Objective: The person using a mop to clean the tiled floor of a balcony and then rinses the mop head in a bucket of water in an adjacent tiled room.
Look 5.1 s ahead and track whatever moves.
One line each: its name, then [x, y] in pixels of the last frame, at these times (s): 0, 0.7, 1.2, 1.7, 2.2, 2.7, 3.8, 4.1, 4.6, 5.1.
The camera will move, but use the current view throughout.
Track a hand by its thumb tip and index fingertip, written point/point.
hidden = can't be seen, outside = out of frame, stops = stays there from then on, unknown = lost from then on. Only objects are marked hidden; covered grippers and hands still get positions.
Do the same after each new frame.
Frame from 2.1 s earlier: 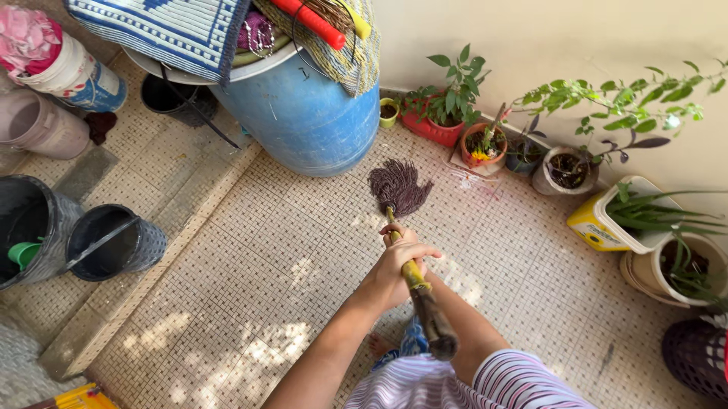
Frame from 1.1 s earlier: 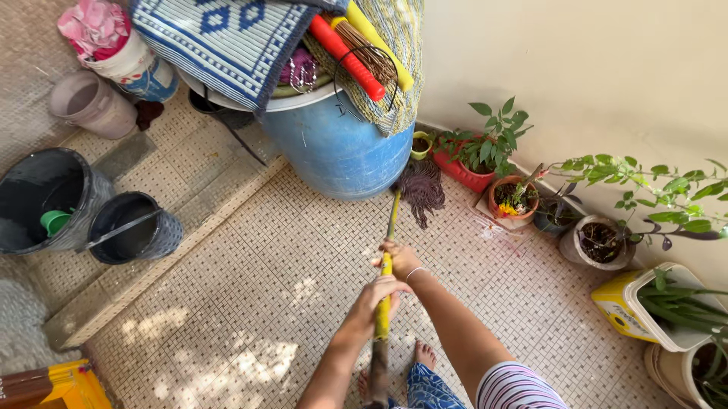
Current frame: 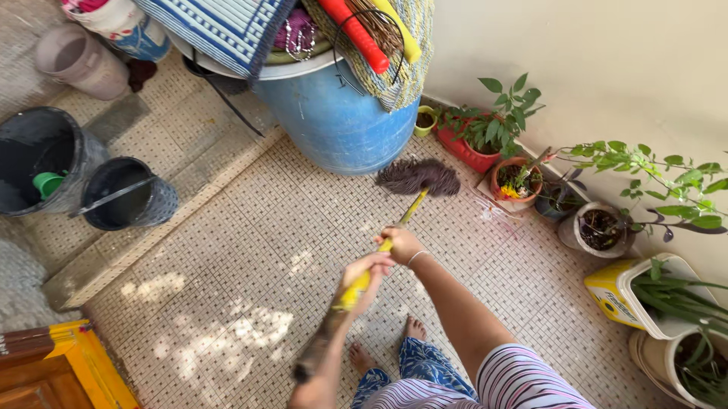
yellow-handled string mop: [390, 241] [392, 281] [392, 313] [393, 326] [424, 336] [509, 345] [584, 366] [587, 349] [459, 352] [324, 358]
left hand: [379, 265]/[389, 262] [376, 331]/[386, 331] [370, 370]/[383, 370] [374, 393]/[383, 395] outside/[419, 408] [524, 400]/[531, 405] outside [626, 404]/outside outside outside
right hand: [378, 241]/[382, 242] [372, 283]/[387, 280] [375, 303]/[383, 298] [376, 314]/[384, 312] [409, 324]/[411, 314] [480, 336]/[483, 327] [549, 332]/[554, 341] [548, 313]/[557, 321] [419, 333]/[429, 336] [300, 358]/[306, 352]

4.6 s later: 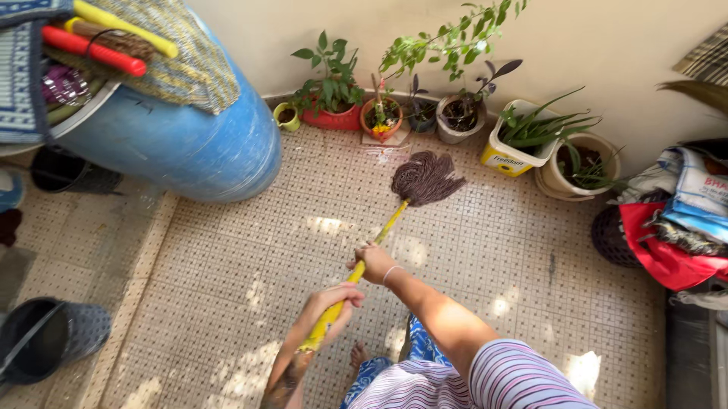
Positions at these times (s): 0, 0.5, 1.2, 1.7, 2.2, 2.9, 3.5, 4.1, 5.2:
yellow-handled string mop: [370, 252] [268, 328] [325, 292] [302, 308] [220, 276] [202, 270] [396, 213] [374, 202] [253, 244]
left hand: [349, 303]/[359, 298] [220, 398]/[227, 380] [324, 327]/[324, 320] [270, 374]/[270, 382] [114, 282]/[127, 291] [53, 278]/[64, 290] [333, 183]/[334, 196] [303, 171]/[302, 186] [129, 275]/[137, 281]
right hand: [350, 267]/[361, 265] [262, 349]/[267, 343] [312, 301]/[313, 293] [294, 303]/[303, 301] [240, 271]/[246, 266] [231, 271]/[241, 263] [399, 219]/[406, 209] [380, 207]/[385, 200] [265, 247]/[260, 242]

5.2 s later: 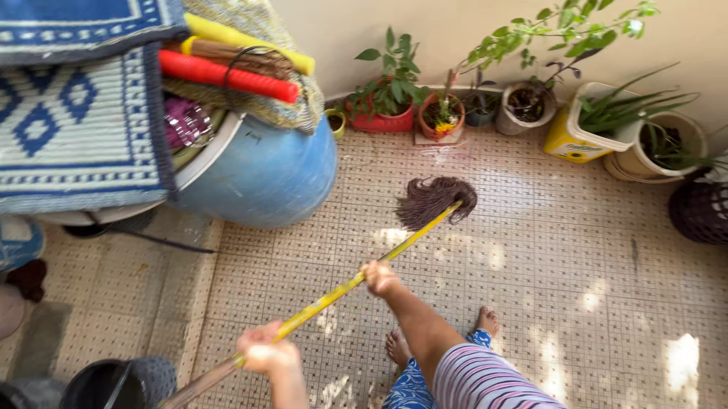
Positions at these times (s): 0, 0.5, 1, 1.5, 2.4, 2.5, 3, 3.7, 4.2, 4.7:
yellow-handled string mop: [364, 276] [534, 222] [536, 216] [346, 268] [435, 236] [475, 221] [669, 245] [551, 227] [331, 301] [363, 294]
left hand: [245, 333]/[256, 339] [497, 190]/[500, 202] [512, 179]/[508, 195] [268, 303]/[277, 327] [379, 221]/[384, 241] [435, 193]/[436, 214] [698, 225]/[688, 239] [580, 251]/[582, 264] [224, 372]/[240, 391] [239, 352]/[251, 374]
right hand: [368, 276]/[359, 271] [523, 232]/[532, 211] [510, 214]/[521, 203] [350, 262]/[347, 255] [436, 236]/[435, 223] [470, 225]/[471, 213] [637, 250]/[644, 240] [517, 228]/[520, 221] [312, 310]/[317, 301] [341, 301]/[345, 294]

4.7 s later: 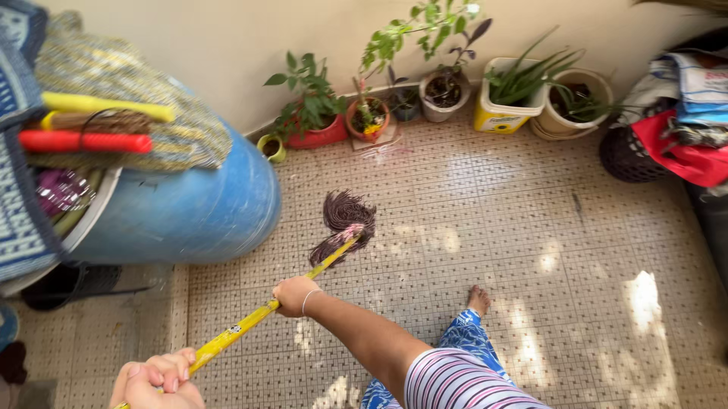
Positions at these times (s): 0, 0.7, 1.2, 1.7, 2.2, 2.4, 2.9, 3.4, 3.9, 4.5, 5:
yellow-handled string mop: [284, 298] [588, 166] [585, 197] [599, 231] [616, 251] [623, 237] [623, 190] [593, 218] [577, 236] [635, 206] [629, 190]
left hand: [141, 372]/[157, 390] [594, 142]/[590, 158] [608, 185]/[600, 202] [633, 253]/[635, 253] [659, 306]/[664, 299] [654, 305]/[664, 290] [646, 235]/[652, 229] [615, 266]/[624, 264] [609, 283]/[620, 281] [660, 266]/[662, 255] [659, 241]/[659, 237]
right hand: [278, 310]/[284, 302] [563, 181]/[568, 171] [550, 204]/[558, 194] [576, 225]/[575, 222] [579, 228]/[579, 234] [588, 229]/[590, 230] [590, 188]/[592, 188] [557, 211]/[556, 213] [532, 218]/[535, 223] [601, 195]/[604, 200] [592, 189]/[595, 191]

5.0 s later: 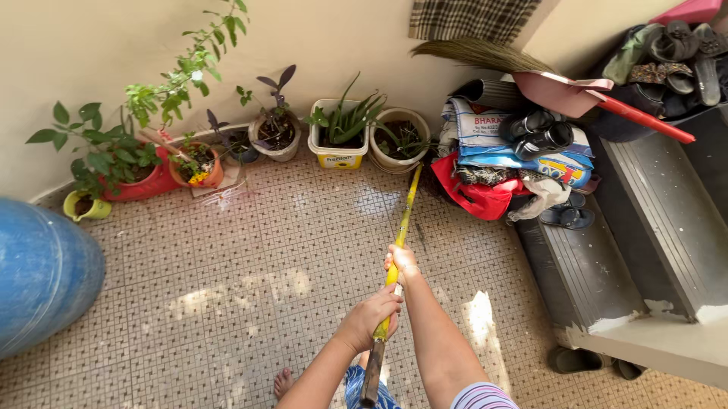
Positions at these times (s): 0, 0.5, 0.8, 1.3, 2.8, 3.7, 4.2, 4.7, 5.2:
yellow-handled string mop: [398, 250] [351, 285] [273, 321] [221, 353] [197, 328] [256, 293] [228, 322] [168, 336] [274, 286]
left hand: [394, 316]/[395, 312] [328, 360]/[335, 355] [238, 386]/[247, 391] outside outside [250, 366]/[251, 352] outside outside/[80, 408] [212, 353]/[230, 351]
right hand: [388, 242]/[391, 243] [343, 270]/[345, 272] [270, 307]/[271, 306] [230, 342]/[234, 339] [230, 299]/[234, 304] [263, 272]/[265, 272] [245, 294]/[248, 295] [181, 320]/[201, 317] [276, 280]/[282, 279]

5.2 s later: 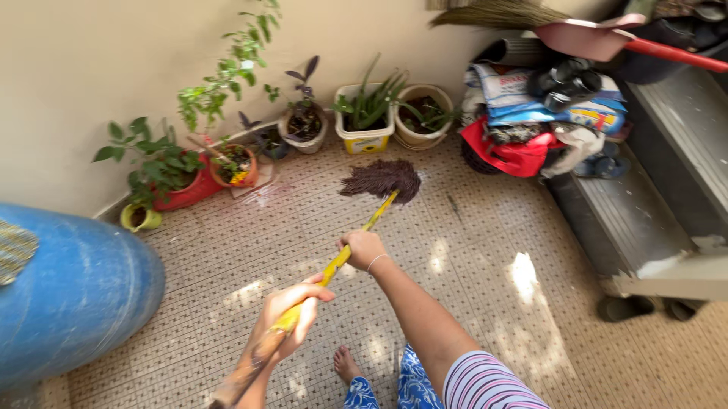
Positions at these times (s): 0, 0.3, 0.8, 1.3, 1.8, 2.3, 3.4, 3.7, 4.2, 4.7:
yellow-handled string mop: [347, 250] [449, 247] [578, 296] [594, 281] [553, 210] [656, 127] [697, 92] [696, 91] outside outside
left hand: [316, 300]/[331, 297] [432, 281]/[442, 284] [597, 311]/[590, 325] [611, 308]/[606, 318] [548, 187]/[562, 189] [544, 138]/[550, 143] outside/[590, 7] outside/[694, 7] outside outside
right hand: [340, 251]/[344, 250] [437, 238]/[442, 246] [544, 285]/[551, 290] [550, 286]/[565, 269] [529, 229]/[539, 223] [645, 127]/[655, 119] [649, 112]/[658, 104] [679, 122]/[685, 124] outside outside

